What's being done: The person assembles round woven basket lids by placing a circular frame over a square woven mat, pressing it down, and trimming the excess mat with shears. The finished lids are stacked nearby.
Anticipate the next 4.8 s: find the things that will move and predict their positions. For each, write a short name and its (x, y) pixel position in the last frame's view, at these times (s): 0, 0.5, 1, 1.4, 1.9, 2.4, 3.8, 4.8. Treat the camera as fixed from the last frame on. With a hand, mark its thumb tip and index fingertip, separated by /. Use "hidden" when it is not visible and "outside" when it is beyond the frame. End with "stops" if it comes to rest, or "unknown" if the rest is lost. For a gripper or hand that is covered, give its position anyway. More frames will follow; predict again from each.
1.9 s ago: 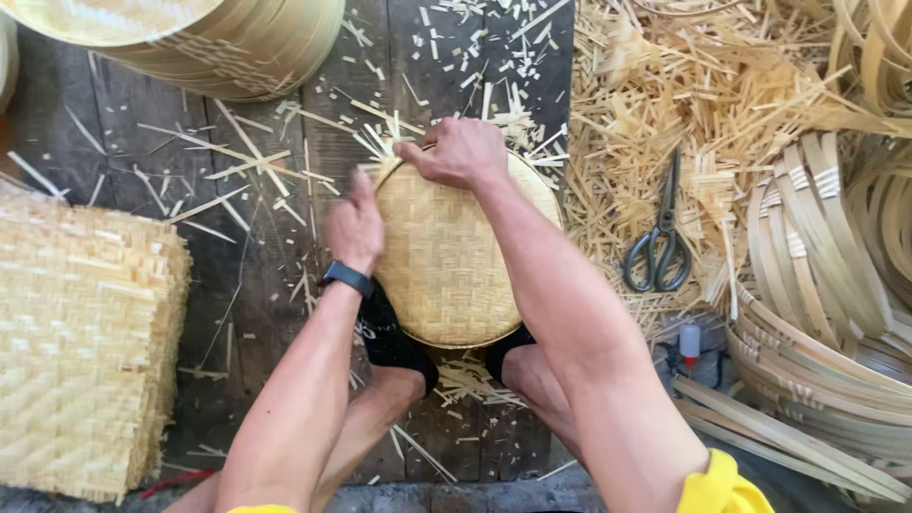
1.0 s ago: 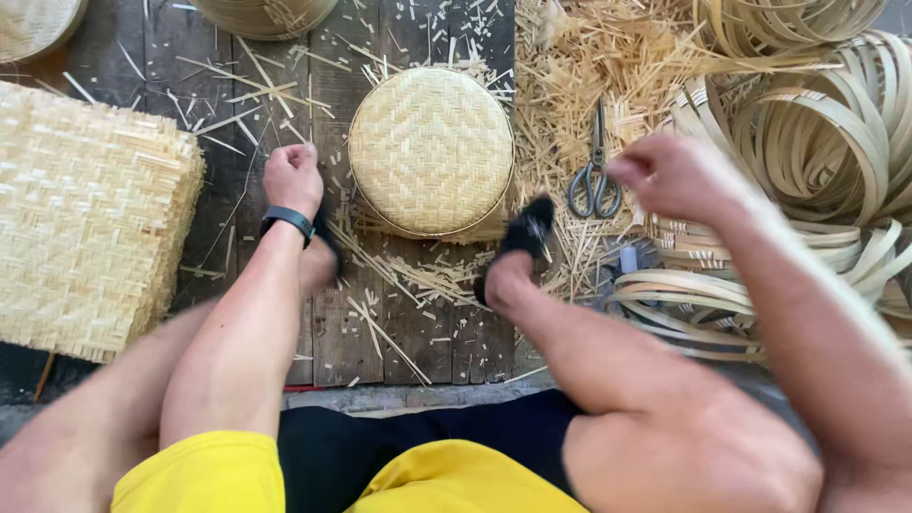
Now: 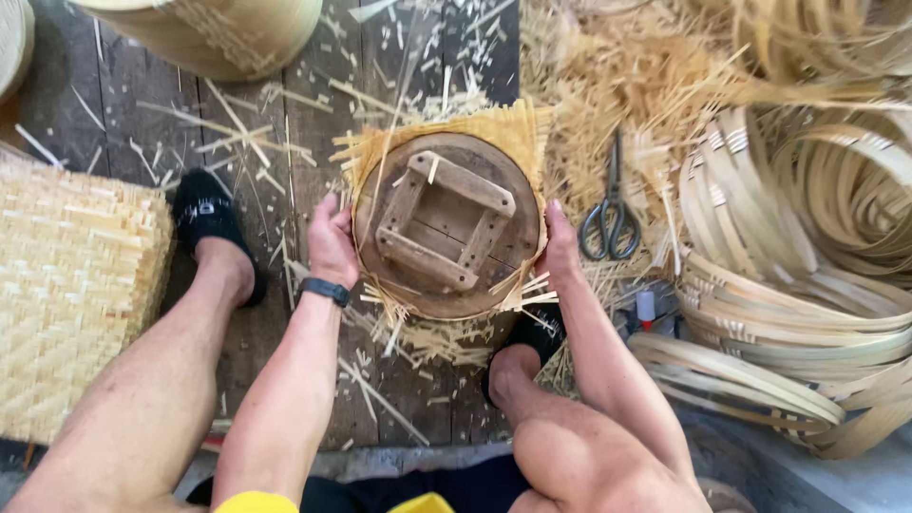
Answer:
round woven bamboo lid: (447, 221) (444, 228) (446, 239) (459, 238) (457, 236) (469, 226) (462, 235) (442, 240)
round wooden mold with square base: (447, 224) (444, 235) (446, 240) (460, 242) (456, 238) (469, 228) (464, 238) (443, 243)
dark metal shears: (613, 202) (613, 202) (613, 202) (607, 213) (554, 302) (547, 236) (562, 224) (561, 213)
left hand: (325, 187)/(360, 186) (415, 258)/(364, 216) (426, 239)/(390, 204) (460, 134)/(403, 94) (503, 228)/(441, 196) (523, 224)/(454, 187) (488, 292)/(496, 215) (479, 278)/(450, 226)
right hand: (550, 193)/(534, 218) (451, 221)/(449, 170) (585, 212)/(599, 204) (589, 246)/(598, 240) (547, 308)/(572, 307) (562, 256)/(585, 251) (567, 221)/(584, 222) (566, 234)/(581, 228)

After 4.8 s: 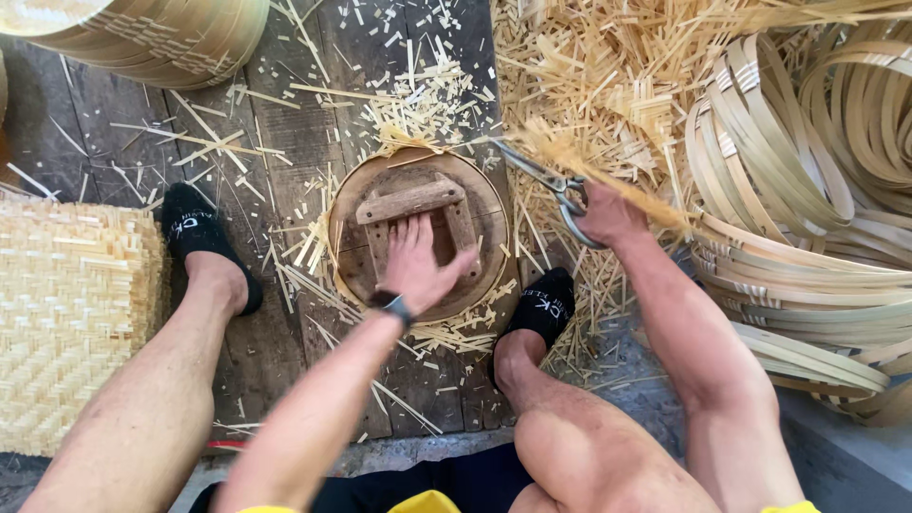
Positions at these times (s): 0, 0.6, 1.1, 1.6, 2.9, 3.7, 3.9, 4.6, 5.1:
dark metal shears: (557, 185) (531, 185) (504, 176) (516, 183) (524, 188) (529, 193) (500, 180) (605, 167) (605, 167)
left hand: (469, 266)/(434, 215) (474, 288)/(460, 226) (454, 306)/(460, 241) (486, 245)/(424, 194) (474, 252)/(423, 214) (459, 282)/(444, 221) (459, 286)/(444, 223) (460, 154)/(450, 152) (472, 166)/(459, 161)
right hand: (561, 209)/(579, 200) (540, 196)/(561, 178) (525, 194)/(546, 174) (533, 202)/(556, 177) (552, 210)/(561, 185) (567, 205)/(573, 202) (554, 196)/(548, 183) (528, 235)/(530, 233) (508, 241)/(512, 242)

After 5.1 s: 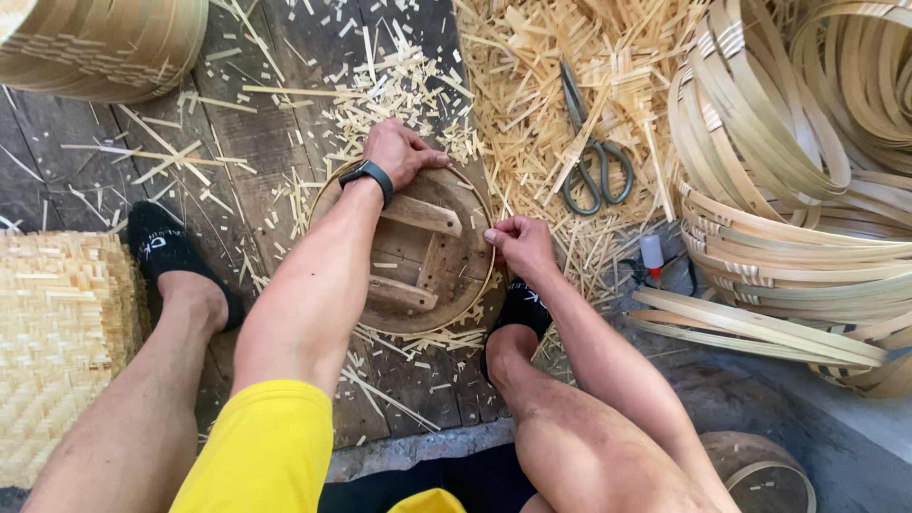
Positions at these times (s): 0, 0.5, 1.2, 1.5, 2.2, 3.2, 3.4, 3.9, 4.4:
round woven bamboo lid: (406, 245) (400, 246) (405, 212) (406, 198) (368, 184) (369, 206) (403, 221) (416, 166) outside
round wooden mold with square base: (409, 251) (398, 250) (395, 219) (399, 203) (389, 232) (274, 251) (250, 256) stops
left hand: (443, 160)/(431, 154) (339, 186)/(326, 186) (324, 251)/(329, 262) (393, 287)/(389, 284) (364, 290)/(331, 242) (266, 147)/(269, 153) (423, 205)/(376, 161) (440, 284)/(447, 254) outside
right hand: (489, 235)/(494, 234) (481, 255)/(489, 248) (489, 229)/(499, 219) (490, 239)/(494, 238) (430, 205)/(400, 187) (515, 256)/(497, 260) (499, 274)/(500, 268) (494, 270)/(499, 269) (490, 270)/(497, 272)

